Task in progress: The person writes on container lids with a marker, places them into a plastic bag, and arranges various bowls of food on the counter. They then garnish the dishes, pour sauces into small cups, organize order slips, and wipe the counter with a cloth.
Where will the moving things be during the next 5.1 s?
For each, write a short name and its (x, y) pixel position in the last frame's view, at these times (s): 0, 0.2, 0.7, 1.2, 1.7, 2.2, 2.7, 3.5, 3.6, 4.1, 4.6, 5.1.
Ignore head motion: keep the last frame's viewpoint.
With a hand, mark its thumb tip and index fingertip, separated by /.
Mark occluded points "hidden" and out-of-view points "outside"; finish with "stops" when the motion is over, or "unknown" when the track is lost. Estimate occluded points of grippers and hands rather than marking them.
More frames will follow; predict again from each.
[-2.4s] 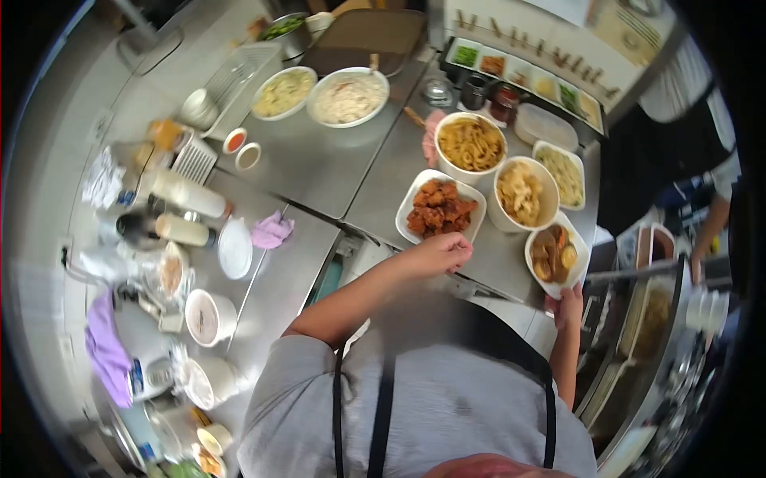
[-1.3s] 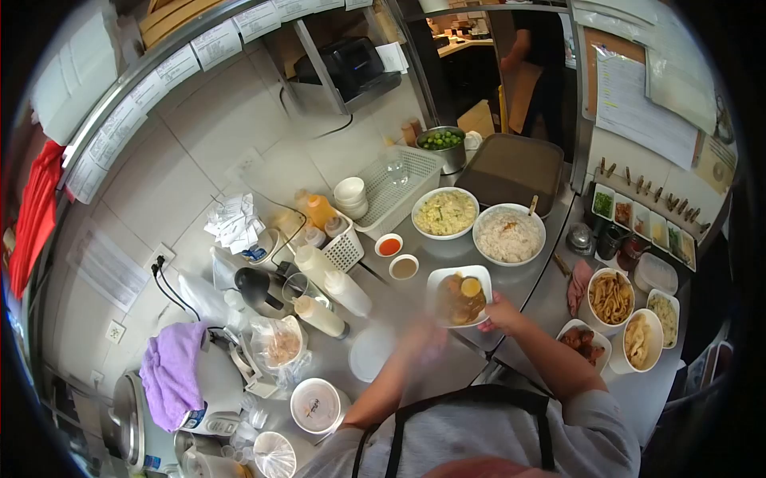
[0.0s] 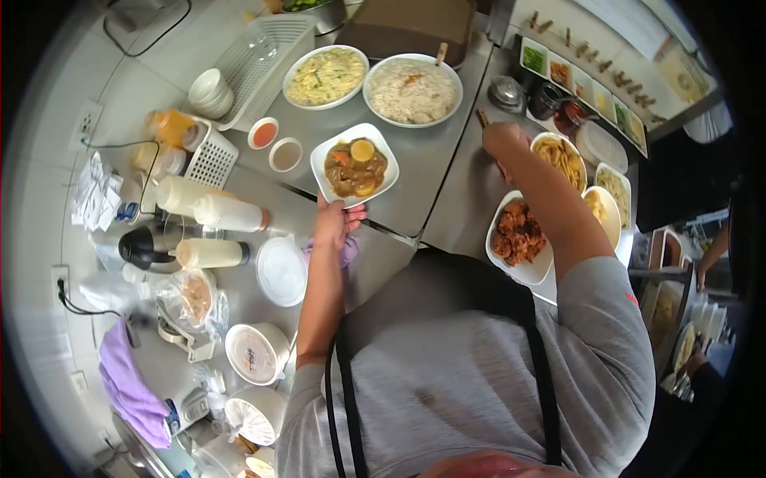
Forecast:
square white bowl of curry: (354, 166) (353, 169) (393, 195) (419, 212) (370, 166) (363, 153) (360, 153) (359, 153) (356, 155) (351, 157) (362, 151) (363, 150)
pink cloth: (504, 170) (453, 171) (412, 138) (373, 179) (442, 162) stops
pinch of pale ginger strips: hidden hidden hidden hidden hidden hidden (645, 142) (408, 92) (361, 134) (356, 159) (342, 153) (342, 153)
left hand: (342, 204)/(335, 187) (340, 207)/(330, 186) (360, 232)/(355, 199) (368, 223)/(380, 194) (344, 202)/(341, 183) (352, 187)/(355, 184) (345, 188)/(356, 188) (354, 185)/(341, 171) (354, 186)/(341, 172) (353, 184)/(341, 174) (348, 184)/(350, 179) (341, 184)/(354, 187)
right hand: (495, 147)/(498, 148) (448, 155)/(448, 151) (413, 132)/(404, 134) (383, 176)/(379, 177) (495, 116)/(488, 115) (650, 146)/(649, 145) (645, 141)/(645, 139) (412, 98)/(413, 95) (365, 137)/(368, 133) (364, 137)/(365, 134) (601, 55)/(598, 52) (631, 118)/(627, 116)

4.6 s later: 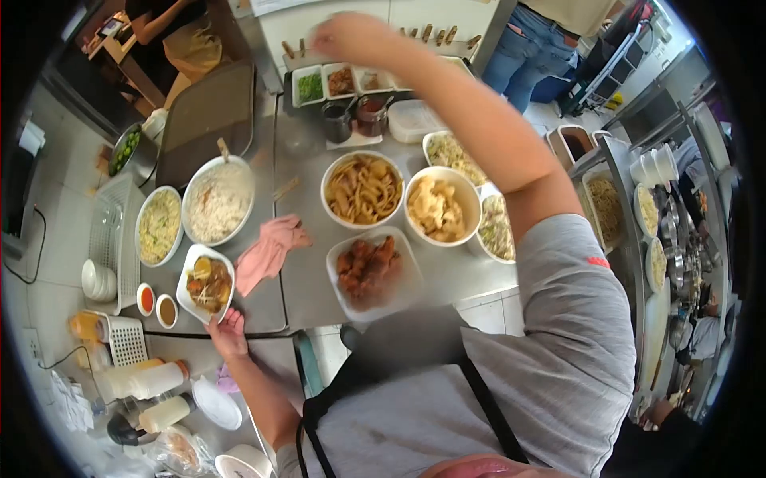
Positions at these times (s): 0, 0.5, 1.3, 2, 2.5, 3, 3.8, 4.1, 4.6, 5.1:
green herb sprig: hidden (430, 68) (430, 44) (229, 159) (183, 273) stops
translucent white squeeze bottle: (159, 379) (159, 379) (159, 379) (159, 379) (159, 379) (159, 379) (151, 306) (184, 204) (190, 216) (183, 369)
left hand: (211, 316)/(213, 308) (207, 319)/(220, 313) (208, 320)/(217, 313) (195, 312)/(198, 305) (176, 387)/(172, 379) (171, 418)/(166, 429) (169, 403)/(162, 423) (211, 380)/(196, 376) (201, 399)/(184, 400) (93, 416)/(81, 415)
right hand: (317, 51)/(319, 47) (441, 64)/(436, 66) (439, 41)/(440, 44) (225, 152)/(228, 145) (183, 273)/(182, 270) (172, 283)/(164, 274) (157, 306)/(131, 308) (181, 236)/(168, 237) (183, 244)/(160, 237) (177, 393)/(148, 367)

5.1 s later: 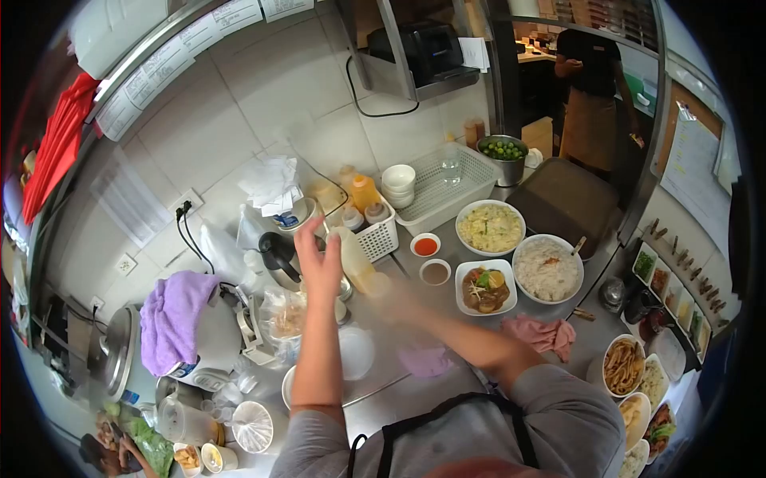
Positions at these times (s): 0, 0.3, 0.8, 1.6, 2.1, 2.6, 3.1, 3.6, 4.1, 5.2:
pink cloth: (541, 335) (541, 335) (541, 335) (541, 335) (541, 335) (541, 335) (529, 334) (560, 345) (559, 345) (568, 351)
translucent white squeeze bottle: (393, 308) (390, 313) (419, 316) (381, 297) stops
white paper order slip: (287, 7) (287, 7) outside (267, 161) hidden hidden hidden hidden hidden hidden
white paper order slip: hidden hidden hidden hidden hidden hidden (497, 256) (494, 336) stops
left hand: (334, 238)/(321, 219) (318, 118)/(320, 115) outside (253, 149)/(251, 150) (367, 39)/(362, 38) outside (475, 286)/(485, 274) (483, 362)/(488, 354) (481, 351)/(485, 335) (483, 354)/(486, 338)
right hand: (379, 315)/(385, 277) (389, 311)/(392, 273) (451, 332)/(440, 302) (492, 339)/(493, 311) (528, 379)/(521, 364) (551, 385)/(547, 361) (543, 344)/(545, 332) (528, 341)/(521, 332) (508, 345)/(503, 342) (522, 343)/(528, 332)

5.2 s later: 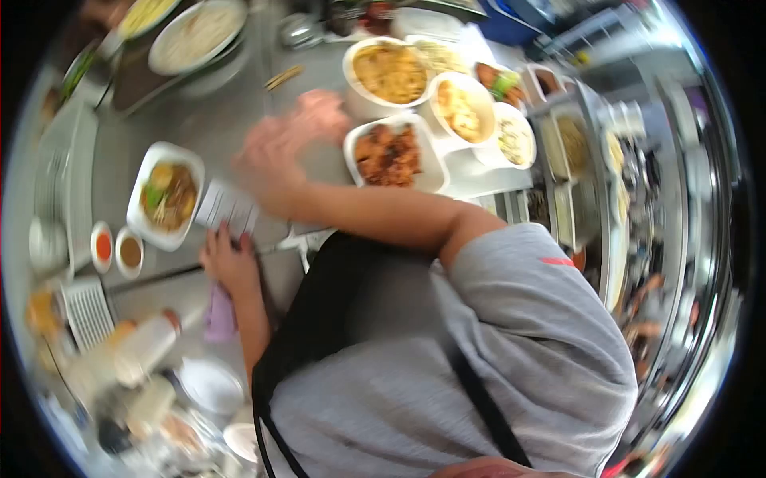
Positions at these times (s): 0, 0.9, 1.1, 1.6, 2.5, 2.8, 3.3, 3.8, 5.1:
pink cloth: (309, 122) (288, 132) (288, 132) (288, 132) (288, 132) (288, 132) (288, 132) (306, 117) (273, 121)
oval dish of meat with greens: (500, 85) (486, 92) (498, 90) outside outside stops
right hand: (253, 182)/(244, 166) (515, 107)/(512, 100) (522, 101)/(516, 97) (541, 10)/outside (197, 143)/(194, 146) (252, 194)/(243, 202) (248, 201)/(242, 206) (252, 165)/(243, 162) (213, 133)/(215, 126)

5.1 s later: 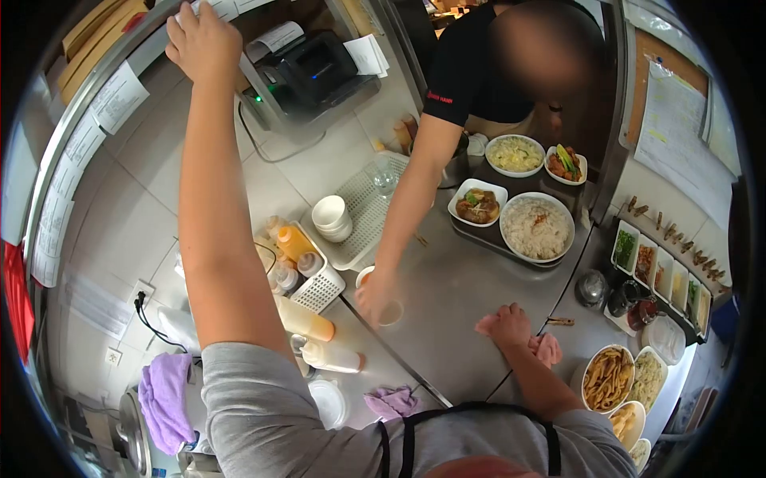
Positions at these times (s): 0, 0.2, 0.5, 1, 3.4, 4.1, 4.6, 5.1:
pink cloth: (531, 341) (532, 341) (532, 341) (534, 340) hidden (519, 342) (516, 336) (526, 339)
white paper order slip: (206, 11) (191, 20) (109, 96) hidden hidden hidden hidden hidden
left hand: (221, 18)/outside (225, 27)/(203, 6) (156, 73)/(111, 74) (191, 45)/(145, 45) unknown

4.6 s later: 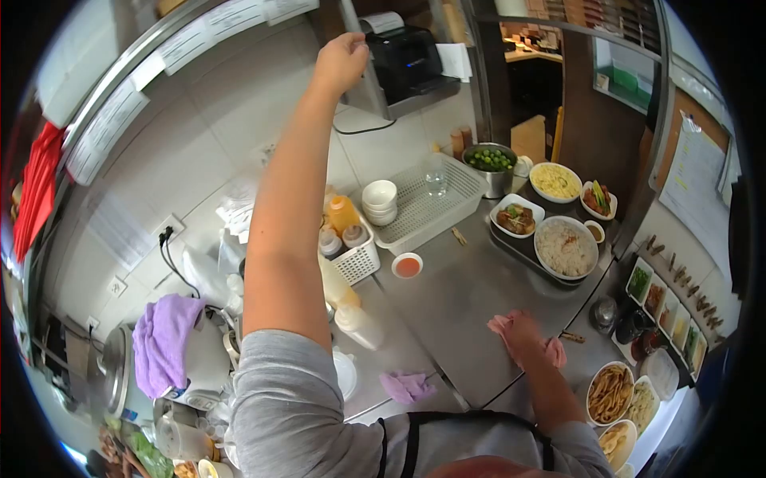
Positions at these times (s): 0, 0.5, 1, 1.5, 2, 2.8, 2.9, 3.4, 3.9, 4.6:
pink cloth: (534, 341) (542, 344) (526, 341) (517, 356) (517, 356) hidden hidden hidden hidden hidden
white paper order slip: (383, 22) (388, 22) (419, 80) (318, 390) (262, 458) (183, 77) (171, 86) (157, 104) (152, 100) hidden
white paper order slip: hidden hidden (422, 84) (327, 379) (273, 450) (183, 393) (188, 392) (194, 398) (193, 422) outside
left hand: (363, 47)/(359, 35) (388, 25)/(388, 25) (389, 93)/(404, 76) (305, 398)/(322, 360) (230, 439)/(286, 443) (180, 407)/(183, 391) (183, 405)/(185, 389) (191, 410)/(195, 397) (192, 434)/(196, 421) outside
right hand: (510, 321)/(512, 319) (509, 319)/(513, 320) (507, 323)/(510, 320) (419, 314)/(408, 315) (276, 453)/(275, 446) (197, 74)/(198, 62) (186, 81)/(186, 70) (168, 89)/(165, 77) (166, 85)/(162, 80) (123, 453)/(121, 448)

